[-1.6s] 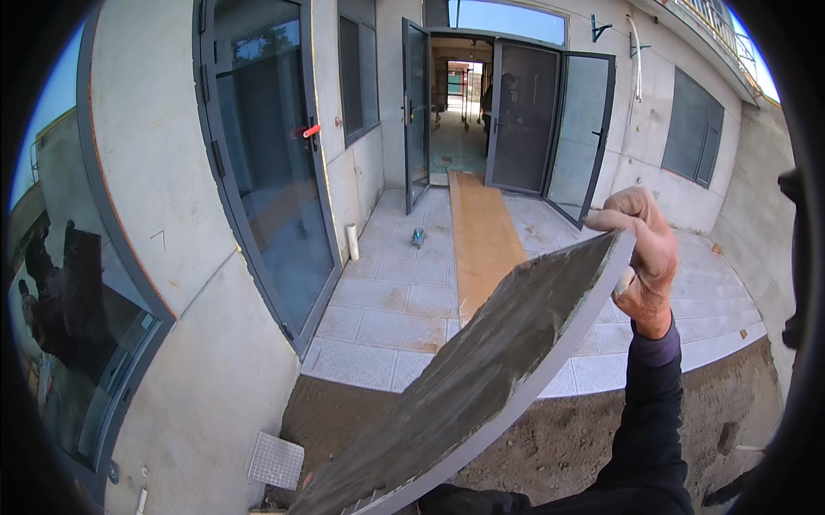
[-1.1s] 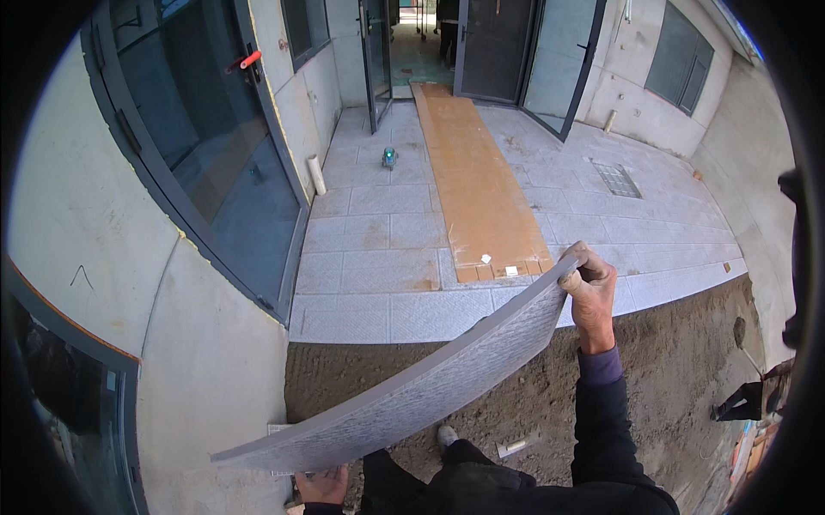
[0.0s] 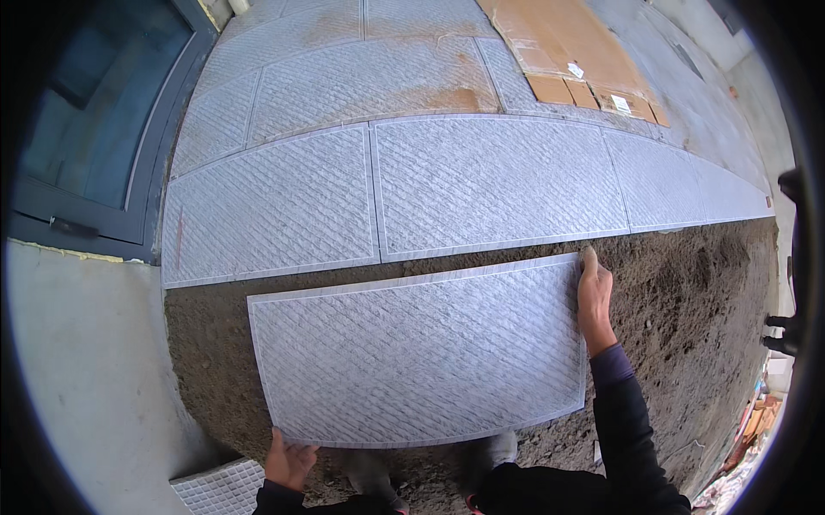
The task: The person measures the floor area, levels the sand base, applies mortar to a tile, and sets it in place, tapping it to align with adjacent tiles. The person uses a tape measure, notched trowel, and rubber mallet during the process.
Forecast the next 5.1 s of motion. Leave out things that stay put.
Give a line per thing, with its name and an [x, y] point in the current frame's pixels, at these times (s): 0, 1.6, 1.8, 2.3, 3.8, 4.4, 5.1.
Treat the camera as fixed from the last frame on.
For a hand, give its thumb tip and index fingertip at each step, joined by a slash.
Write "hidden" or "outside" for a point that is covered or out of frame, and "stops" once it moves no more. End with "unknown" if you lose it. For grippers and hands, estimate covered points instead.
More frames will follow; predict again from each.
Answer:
large grey textured tile: [423, 359] [409, 334] [408, 336] [407, 334] [401, 320] stops
rubber mallet with wooden handle: hidden hidden hidden hidden outside outside [626, 452]
left hand: [270, 428]/[293, 430] [254, 409]/[265, 406] [250, 410]/[261, 408] [259, 413]/[259, 405] [433, 425]/[436, 410] [382, 396]/[372, 387] [365, 332]/[348, 301]
right hand: [591, 250]/[583, 280] [551, 246]/[538, 271] [548, 249]/[535, 273] [544, 248]/[532, 271] outside outside [607, 482]/[609, 488]

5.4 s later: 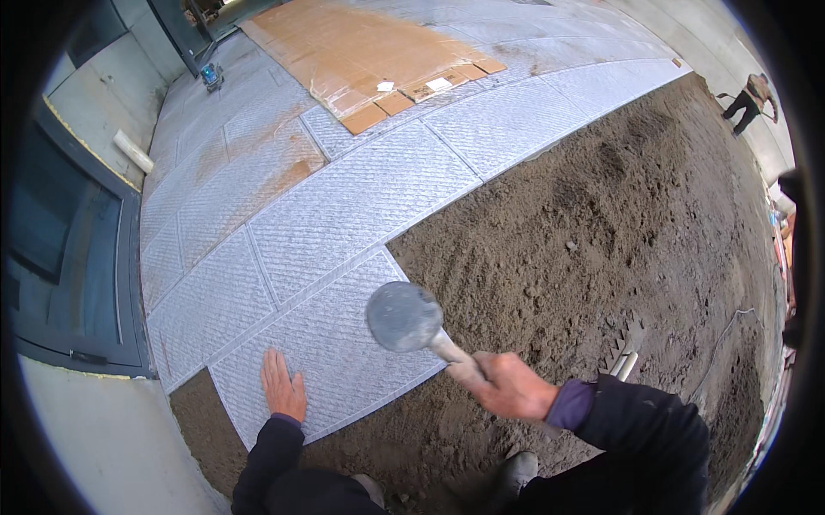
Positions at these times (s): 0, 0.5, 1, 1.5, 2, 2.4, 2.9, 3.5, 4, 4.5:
rubber mallet with wooden handle: [425, 331] [334, 337] [339, 356] [346, 354] [334, 379] [328, 369] [341, 377] [348, 379] [366, 393] [383, 387]
left hand: [297, 377]/[278, 354] [299, 380]/[282, 358] [309, 377]/[290, 356] [317, 393]/[285, 371] [330, 425]/[292, 400] [331, 428]/[292, 404] [328, 433]/[287, 406] [326, 435]/[285, 407] [321, 423]/[282, 397] [301, 345]/[274, 326]
right hand: [459, 372]/[475, 383] [352, 371]/[374, 377] [359, 385]/[382, 391] [363, 382]/[389, 389] [342, 399]/[367, 399] [346, 397]/[372, 398] [357, 406]/[381, 408] [367, 409]/[392, 409] [380, 415]/[402, 415] [393, 414]/[415, 417]

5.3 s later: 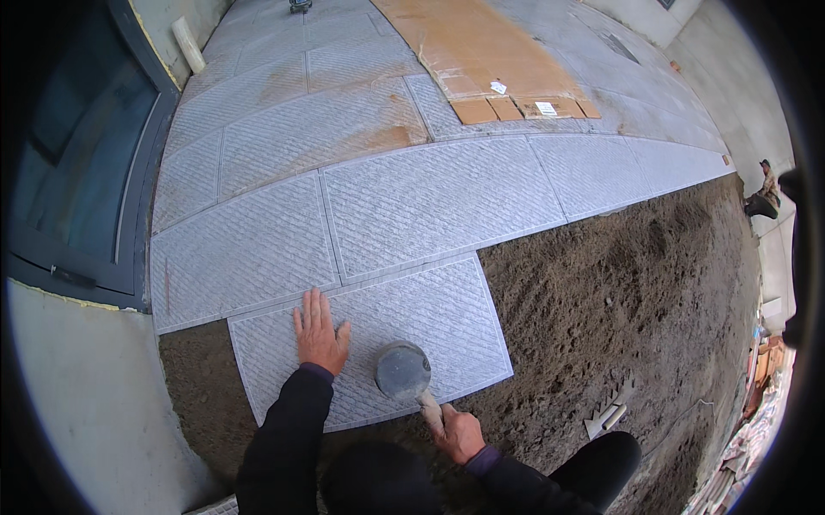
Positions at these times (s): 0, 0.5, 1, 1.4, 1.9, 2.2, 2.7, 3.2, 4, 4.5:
rubber mallet with wooden handle: [415, 386] [411, 411] [346, 401] [308, 395] [328, 380] [360, 381] [360, 407] [574, 382] [564, 419] [564, 419]
small cut tile with grid-patterned back: [220, 507] [220, 507] [220, 507] [220, 507] [220, 507] [220, 507] [220, 507] outside outside [232, 514]
left hand: [345, 324]/[322, 295] [352, 323]/[325, 295] [307, 428]/[279, 411] [307, 429]/[282, 413] [298, 400]/[271, 378] [297, 324]/[272, 298] [301, 326]/[275, 301] outside/[216, 514] outside outside
right hand: [423, 417]/[442, 422] [423, 437]/[442, 440] [365, 425]/[386, 430] [334, 422]/[356, 423] [348, 416]/[370, 417] [378, 413]/[400, 417] [384, 434]/[408, 433] [584, 400]/[595, 403] [578, 392]/[582, 387] [437, 467]/[446, 459]

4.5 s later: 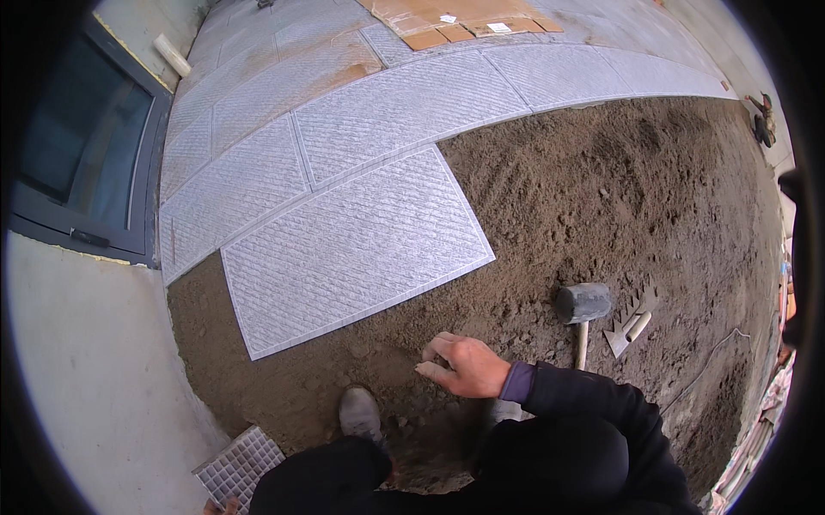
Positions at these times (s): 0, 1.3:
small cut tile with grid-patterned back: [241, 470] [423, 427]
left hand: [230, 498]/[220, 504] [289, 360]/[284, 346]
right hand: [426, 368]/[438, 360] [454, 421]/[453, 386]

